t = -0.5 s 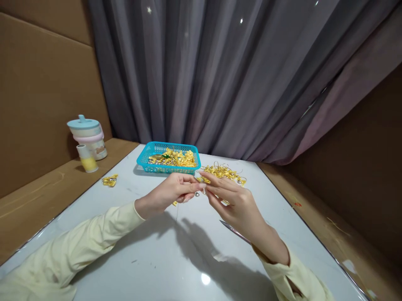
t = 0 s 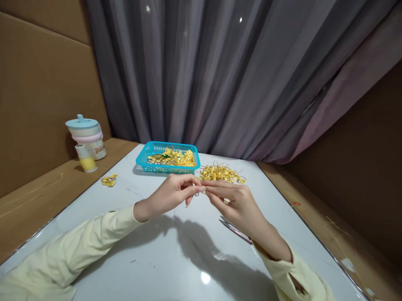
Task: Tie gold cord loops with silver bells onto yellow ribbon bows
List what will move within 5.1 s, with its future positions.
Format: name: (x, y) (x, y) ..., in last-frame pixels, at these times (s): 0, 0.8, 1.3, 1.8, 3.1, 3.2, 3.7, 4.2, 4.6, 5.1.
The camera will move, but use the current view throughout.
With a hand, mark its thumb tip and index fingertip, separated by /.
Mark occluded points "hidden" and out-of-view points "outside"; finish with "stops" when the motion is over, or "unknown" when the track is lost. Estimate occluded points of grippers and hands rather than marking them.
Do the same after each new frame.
left hand: (204, 187)/(201, 193) (196, 193)/(201, 186) (194, 194)/(198, 187) (196, 192)/(199, 194) (198, 192)/(198, 199) (198, 193)/(197, 200) (199, 191)/(199, 198) (199, 191)/(195, 199) (200, 192)/(197, 199) (199, 193)/(204, 196)
right hand: (210, 191)/(194, 193) (204, 191)/(192, 194) (201, 193)/(193, 191) (203, 191)/(194, 195) (201, 199)/(194, 204) (201, 201)/(194, 205) (209, 195)/(203, 195) (205, 197)/(201, 202) (206, 196)/(203, 205) (209, 196)/(206, 203)

